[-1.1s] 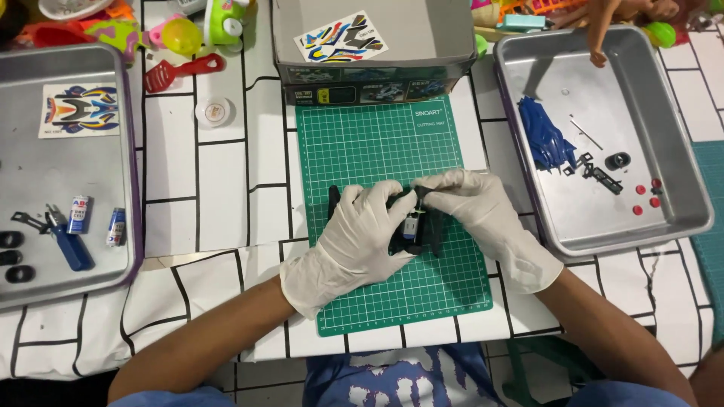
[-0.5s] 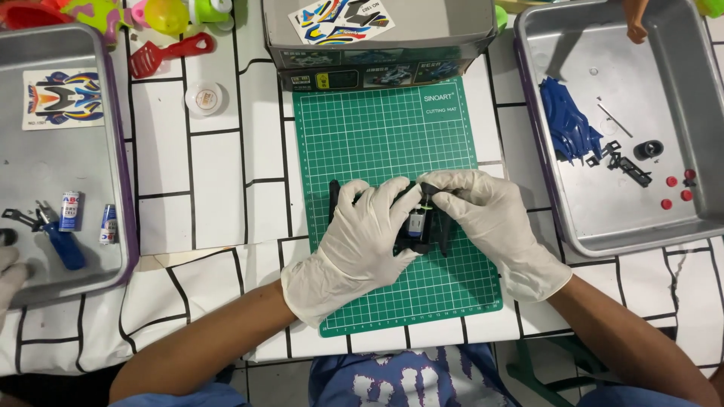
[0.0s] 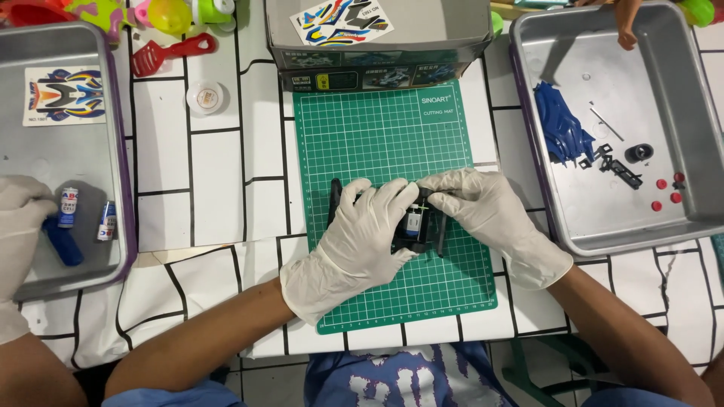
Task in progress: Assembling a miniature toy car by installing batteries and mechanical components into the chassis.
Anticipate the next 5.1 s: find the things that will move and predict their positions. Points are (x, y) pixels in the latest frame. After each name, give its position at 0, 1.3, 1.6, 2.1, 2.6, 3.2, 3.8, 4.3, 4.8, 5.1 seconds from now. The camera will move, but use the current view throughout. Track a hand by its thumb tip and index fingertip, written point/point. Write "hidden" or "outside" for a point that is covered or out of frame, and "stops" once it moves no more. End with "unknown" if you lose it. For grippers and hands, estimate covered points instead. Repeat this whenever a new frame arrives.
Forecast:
black toy car chassis with motor: (394, 220) (382, 209) (383, 208) (383, 210) (380, 209) (380, 193) stops
black toy car wheel: (639, 153) (639, 153) (639, 153) (639, 153) (639, 153) (645, 153) (651, 154) (609, 133) stops
left hand: (406, 258)/(419, 186) (341, 256)/(346, 189) (340, 255)/(347, 187) (339, 258)/(343, 191) (329, 264)/(339, 184) (316, 237)/(336, 155) (335, 230)/(346, 152) stops
right hand: (425, 201)/(420, 183) (398, 245)/(400, 177) (396, 246)/(397, 178) (394, 244)/(394, 178) (408, 262)/(410, 158) (600, 171)/(596, 145) (641, 159)/(638, 152) (655, 169)/(644, 152) (630, 181)/(636, 175) (628, 173)/(628, 171)

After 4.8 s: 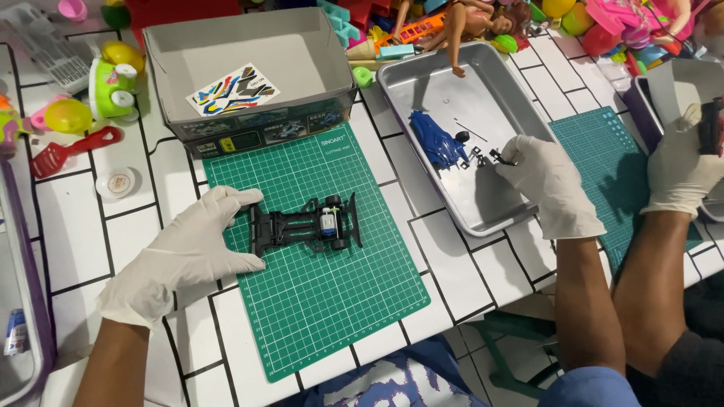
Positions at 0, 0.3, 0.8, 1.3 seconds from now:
small black plastic bracket: (476, 155) (476, 155) (483, 148) (469, 183)
right hand: (500, 170)/(503, 165) (493, 165)/(493, 163) (497, 154)/(490, 150) (511, 157)/(506, 146)

